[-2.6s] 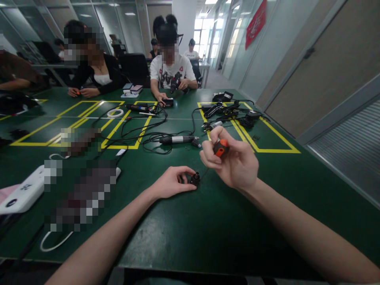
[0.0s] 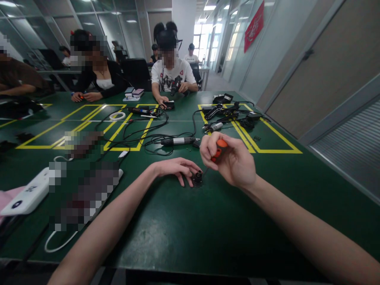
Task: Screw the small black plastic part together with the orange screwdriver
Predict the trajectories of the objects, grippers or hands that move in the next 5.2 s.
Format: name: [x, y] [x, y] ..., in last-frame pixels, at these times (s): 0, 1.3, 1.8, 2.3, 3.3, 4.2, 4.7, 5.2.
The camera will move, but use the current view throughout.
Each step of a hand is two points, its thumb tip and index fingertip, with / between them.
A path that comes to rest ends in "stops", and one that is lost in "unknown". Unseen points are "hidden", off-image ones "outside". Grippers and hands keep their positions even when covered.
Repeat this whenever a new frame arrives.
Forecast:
left hand: [196, 181]/[203, 174] [203, 172]/[200, 180] [199, 171]/[201, 176] [198, 174]/[199, 175] [196, 185]/[202, 177] [194, 185]/[198, 177] [195, 187]/[198, 177] [195, 188]/[195, 179]
right hand: [220, 134]/[218, 153] [222, 131]/[212, 149] [221, 128]/[211, 145] [222, 129]/[214, 144] [221, 134]/[216, 150] [222, 131]/[216, 143] [221, 135]/[218, 146] [224, 132]/[218, 147]

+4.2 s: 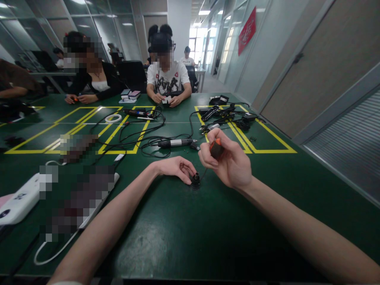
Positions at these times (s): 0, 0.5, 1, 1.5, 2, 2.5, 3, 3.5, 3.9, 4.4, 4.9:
left hand: [192, 187]/[196, 178] [193, 189]/[196, 178] [192, 190]/[193, 180] [192, 191]/[199, 180] [193, 192]/[195, 181] [197, 194]/[198, 182] stops
right hand: [218, 132]/[213, 145] [218, 137]/[214, 148] [220, 134]/[215, 149] [216, 136]/[212, 157] [215, 135]/[210, 146] [215, 138]/[213, 145] [219, 139]/[217, 147] [216, 140]/[212, 154] [218, 138]/[213, 148] [223, 137]/[213, 154] [221, 137]/[210, 154]

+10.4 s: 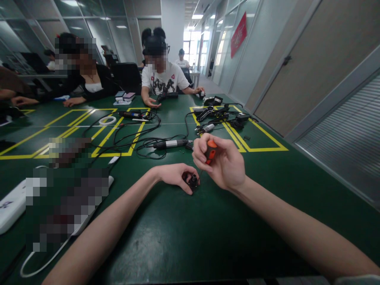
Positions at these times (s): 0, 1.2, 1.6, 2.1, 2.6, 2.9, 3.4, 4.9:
left hand: [193, 198]/[199, 186] [193, 198]/[199, 186] [193, 198]/[198, 186] [193, 198]/[198, 186] [193, 198]/[198, 186] [194, 198]/[199, 187] [195, 200]/[198, 186] [193, 207]/[200, 189]

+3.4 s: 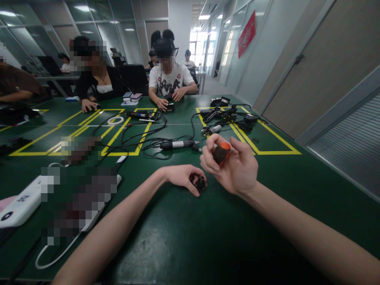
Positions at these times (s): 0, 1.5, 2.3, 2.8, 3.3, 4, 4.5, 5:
small black plastic part: [200, 182] [198, 188] [200, 187] [200, 185] [198, 189] [195, 190] [200, 193] [200, 193]
left hand: [202, 202]/[204, 188] [200, 209]/[206, 191] [205, 183]/[203, 186] [204, 183]/[205, 186] [199, 186]/[206, 189] [195, 190]/[202, 190] [195, 209]/[201, 194] [196, 204]/[201, 194]
right hand: [227, 134]/[214, 152] [224, 137]/[217, 155] [228, 135]/[220, 156] [226, 134]/[223, 152] [221, 136]/[222, 156] [225, 136]/[219, 159] [225, 135]/[219, 154] [229, 139]/[219, 158]

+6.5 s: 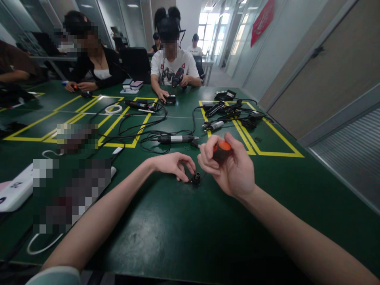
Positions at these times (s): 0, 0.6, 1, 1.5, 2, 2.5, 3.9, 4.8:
right hand: [228, 125]/[214, 158] [227, 132]/[214, 152] [228, 134]/[215, 157] [224, 133]/[215, 159] [224, 129]/[213, 156] [225, 133]/[214, 157] [196, 162]/[207, 164] [205, 178]/[201, 171]

